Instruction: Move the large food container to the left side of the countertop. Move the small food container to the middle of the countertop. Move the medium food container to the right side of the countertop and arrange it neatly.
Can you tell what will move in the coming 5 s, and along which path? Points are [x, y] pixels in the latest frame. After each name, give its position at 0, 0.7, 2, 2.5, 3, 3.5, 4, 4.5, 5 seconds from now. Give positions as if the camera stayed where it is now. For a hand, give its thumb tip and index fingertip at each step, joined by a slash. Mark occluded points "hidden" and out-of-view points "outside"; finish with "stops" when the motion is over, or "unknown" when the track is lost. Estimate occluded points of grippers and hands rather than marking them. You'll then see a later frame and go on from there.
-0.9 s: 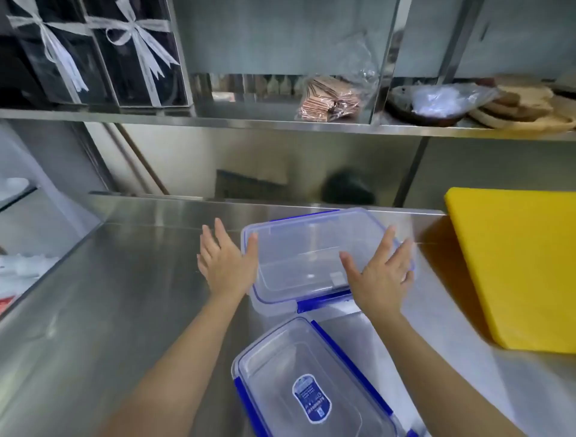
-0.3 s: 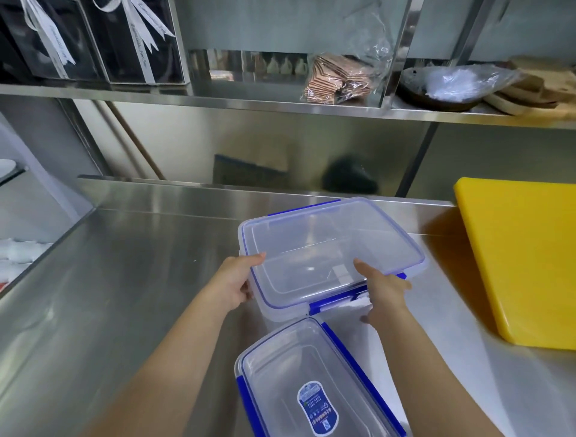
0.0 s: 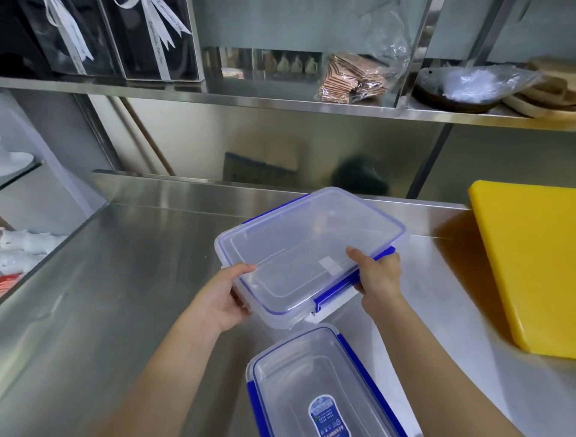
large clear container with blue clips: [311, 254] [174, 240] [170, 241] stops
small clear container with blue label: [324, 401] [324, 401] [332, 410] [321, 350] [302, 285] [302, 243] stops
left hand: [260, 270]/[261, 265] [155, 270]/[155, 266] [304, 407]/[282, 383] [287, 356]/[272, 351] [287, 302]/[266, 281] [294, 264]/[280, 233] [356, 332]/[331, 281] outside outside
right hand: [345, 248]/[372, 251] [215, 231]/[231, 218] [317, 357]/[340, 316] [340, 344]/[365, 327] [330, 301]/[337, 275] [322, 251]/[333, 242] [352, 268]/[374, 246] [465, 407]/[481, 370] outside

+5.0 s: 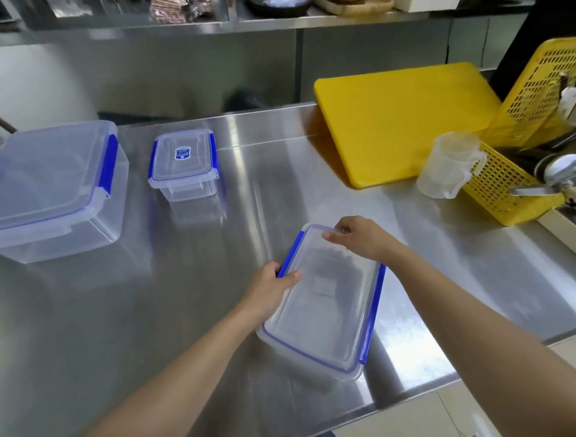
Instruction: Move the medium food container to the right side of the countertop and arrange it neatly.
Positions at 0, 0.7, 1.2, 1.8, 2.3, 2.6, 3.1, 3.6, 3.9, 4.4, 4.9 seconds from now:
small clear container with blue label: [184, 162] [184, 162] [184, 162] [184, 162] [184, 162] [184, 162] [184, 162] [188, 165] [175, 157] [200, 157] [200, 157]
medium clear container with blue clips: [325, 297] [276, 219] [274, 181] [250, 141] [250, 126] [264, 122] [280, 112] [227, 91] stops
left hand: [300, 267]/[290, 276] [252, 215]/[234, 222] [272, 214]/[256, 179] [250, 194]/[242, 179] [258, 186]/[247, 155] [275, 185]/[266, 152] [290, 171]/[282, 144] [177, 169]/[160, 163] [166, 165]/[143, 160] [109, 174]/[74, 158] [122, 180]/[94, 155]
right hand: [323, 230]/[332, 233] [291, 213]/[310, 195] [291, 182]/[305, 172] [255, 164]/[270, 144] [274, 180]/[267, 144] [293, 176]/[285, 140] [311, 174]/[308, 135] [200, 187]/[206, 155] [187, 183]/[192, 150] [166, 177]/[170, 160] [93, 206]/[109, 172]

